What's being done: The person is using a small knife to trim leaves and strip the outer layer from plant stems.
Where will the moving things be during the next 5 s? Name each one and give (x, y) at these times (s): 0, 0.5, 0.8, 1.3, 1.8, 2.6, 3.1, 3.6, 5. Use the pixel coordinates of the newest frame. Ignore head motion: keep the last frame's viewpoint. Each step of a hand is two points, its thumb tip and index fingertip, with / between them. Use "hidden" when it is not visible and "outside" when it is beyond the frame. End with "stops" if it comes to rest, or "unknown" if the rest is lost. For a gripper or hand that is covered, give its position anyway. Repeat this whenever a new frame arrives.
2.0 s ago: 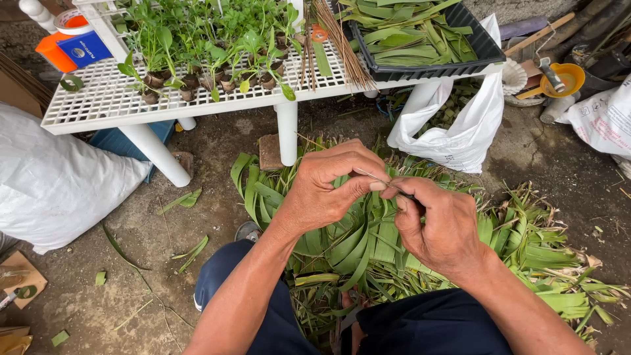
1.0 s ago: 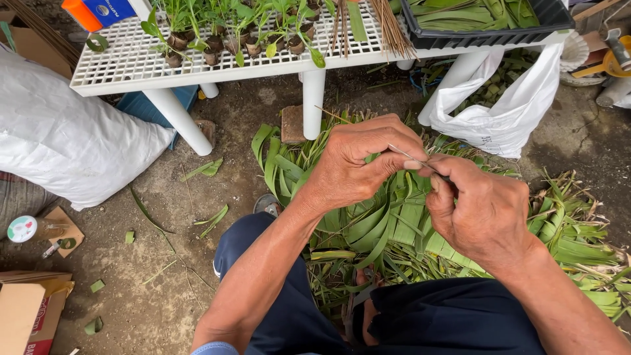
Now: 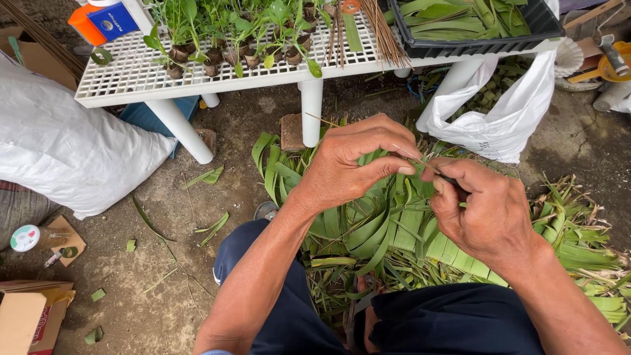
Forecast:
small knife with black handle: (434, 171) (436, 175) (424, 171) (439, 161) (432, 163) (425, 163) (423, 158) (428, 151) (423, 156)
thin brown plant stem: (410, 160) (412, 166) (413, 167) (413, 157) (418, 163) (414, 163) (416, 158) (414, 150) (421, 152)
left hand: (410, 166)/(421, 155) (398, 166)/(421, 162) (409, 169)/(421, 162) (396, 155)/(411, 147) (404, 165)/(419, 157) (400, 161)/(412, 158) (403, 157)/(412, 155) stops
right hand: (440, 182)/(430, 173) (436, 185)/(429, 172) (428, 182)/(434, 165) (436, 177)/(434, 169) (428, 173)/(420, 177) (430, 177)/(429, 164) (429, 176)/(424, 165) (429, 167)/(431, 148) (425, 173)/(429, 150)

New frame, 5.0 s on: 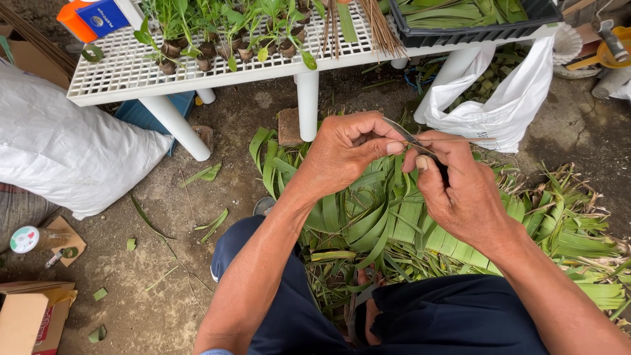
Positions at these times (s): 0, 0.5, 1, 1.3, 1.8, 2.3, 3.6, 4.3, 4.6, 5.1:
small knife with black handle: (418, 146) (416, 142) (415, 149) (437, 143) (417, 144) (392, 156) (408, 152) (404, 153) (400, 155) (491, 130)
thin brown plant stem: (416, 142) (417, 140) (423, 146) (403, 120) (329, 103) (306, 87) (306, 99) (318, 103) (301, 64) (409, 124)
left hand: (398, 143)/(405, 144) (399, 140)/(405, 145) (408, 145)/(414, 153) (396, 130)/(397, 131) (322, 77)/(314, 68) (297, 75)/(289, 69) (267, 69)/(264, 64) (279, 70)/(276, 64) (298, 70)/(298, 60) (396, 129)/(409, 121)
right hand: (421, 163)/(424, 140) (421, 162)/(423, 136) (420, 166)/(429, 146) (428, 156)/(435, 133) (397, 156)/(387, 153) (371, 175)/(369, 169) (390, 170)/(386, 172) (392, 171)/(385, 170) (389, 172)/(388, 168) (454, 138)/(446, 126)

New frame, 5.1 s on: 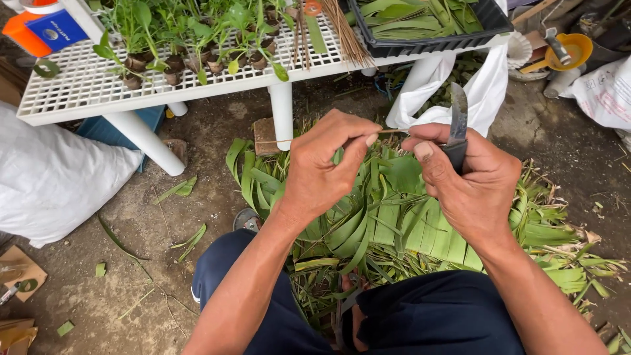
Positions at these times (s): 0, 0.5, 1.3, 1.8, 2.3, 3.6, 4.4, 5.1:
small knife with black handle: (456, 136) (447, 146) (411, 154) (411, 155) (413, 156) (419, 171) (419, 169) (405, 170)
thin brown plant stem: (380, 132) (399, 150) (395, 155) (400, 158) (396, 158) (402, 165) (398, 164) (384, 163)
left hand: (368, 137)/(379, 130) (394, 156)/(402, 146) (393, 154)/(398, 153) (399, 161)/(401, 158) (395, 158)/(396, 157) (399, 167)/(402, 166) (399, 165)/(400, 162) (391, 165)/(392, 165)
right hand: (423, 145)/(415, 133) (411, 152)/(412, 150) (424, 169)/(420, 152) (423, 172)/(420, 157) (423, 172)/(420, 157) (421, 183)/(418, 173) (419, 179)/(412, 176) (409, 172)/(408, 165)

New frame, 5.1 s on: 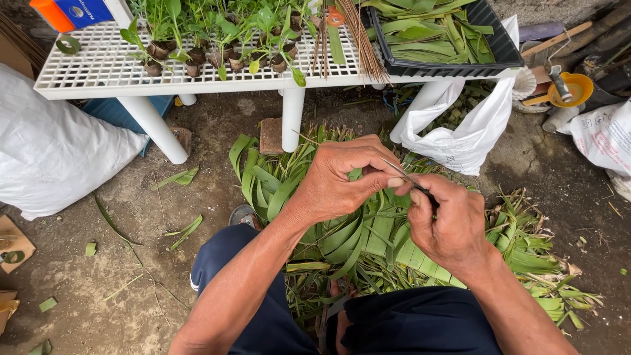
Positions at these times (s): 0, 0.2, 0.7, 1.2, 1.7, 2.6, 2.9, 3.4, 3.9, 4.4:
small knife with black handle: (413, 184) (412, 183) (411, 177) (420, 166) (424, 185) (417, 189) (416, 184) (413, 174) stops
thin brown plant stem: (394, 176) (396, 175) (398, 174) (398, 165) (405, 176) (406, 182) (404, 179) (407, 175) (404, 172) (404, 169)
left hand: (403, 178)/(404, 178) (402, 173)/(402, 175) (403, 173)/(402, 176) (411, 171)/(412, 164) (409, 174)/(409, 171) (409, 181)/(407, 181) (407, 177)/(405, 177) (409, 173)/(414, 167) (407, 171)/(404, 172) (410, 168)/(405, 170)
right hand: (417, 187)/(417, 179) (417, 185)/(416, 177) (411, 181)/(415, 166) (423, 181)/(436, 157) (416, 187)/(427, 167) (415, 198)/(424, 179) (414, 193)/(423, 176) (417, 186)/(425, 171) (416, 181)/(424, 164) (416, 179)/(422, 164)

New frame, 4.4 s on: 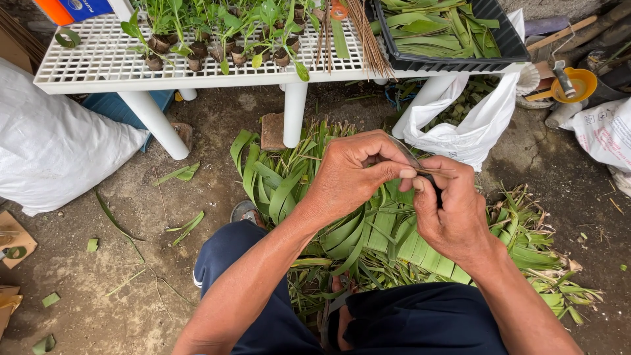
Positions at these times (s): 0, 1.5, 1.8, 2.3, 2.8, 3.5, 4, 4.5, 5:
small knife with black handle: (418, 168) (433, 157) (421, 158) (432, 154) (432, 152) (425, 157) (419, 156) stops
thin brown plant stem: (409, 168) (421, 160) (422, 161) (426, 157) (436, 157) (439, 160) (436, 161) (440, 158) (444, 162)
left hand: (416, 167)/(411, 169) (413, 160)/(412, 160) (419, 158)/(417, 164) (414, 158)/(412, 156) (409, 157)/(411, 153) (411, 158)/(413, 158) (416, 160)/(417, 163) stops
right hand: (421, 178)/(427, 163) (439, 172)/(442, 158) (427, 172)/(429, 159) (436, 168)/(439, 155) (435, 167)/(441, 150) (428, 169)/(431, 155) (424, 172)/(427, 157) (425, 170)/(428, 154) (421, 174)/(425, 159)

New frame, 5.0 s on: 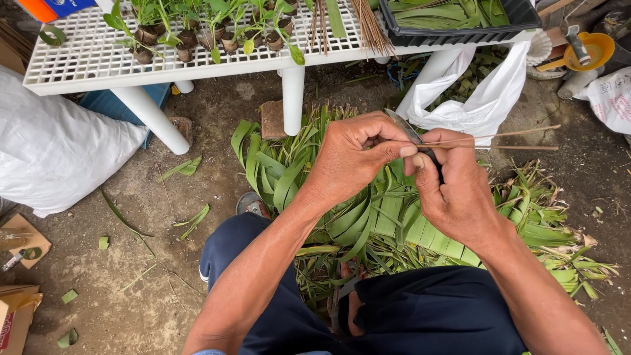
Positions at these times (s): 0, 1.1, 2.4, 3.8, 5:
small knife with black handle: (416, 140) (411, 136) (427, 131) (408, 126) (422, 144)
thin brown plant stem: (446, 144) (473, 137) (490, 138) (407, 158) (363, 97)
thin split-off stem strip: hidden hidden (542, 166) hidden (392, 149)
left hand: (416, 144)/(415, 148) (409, 145)/(410, 145) (398, 145)/(407, 115) (414, 141)/(424, 163) (373, 113)/(381, 118)
right hand: (422, 158)/(426, 142) (419, 154)/(423, 136) (432, 147)/(437, 131) (428, 135)/(437, 120) (398, 170)/(398, 173)

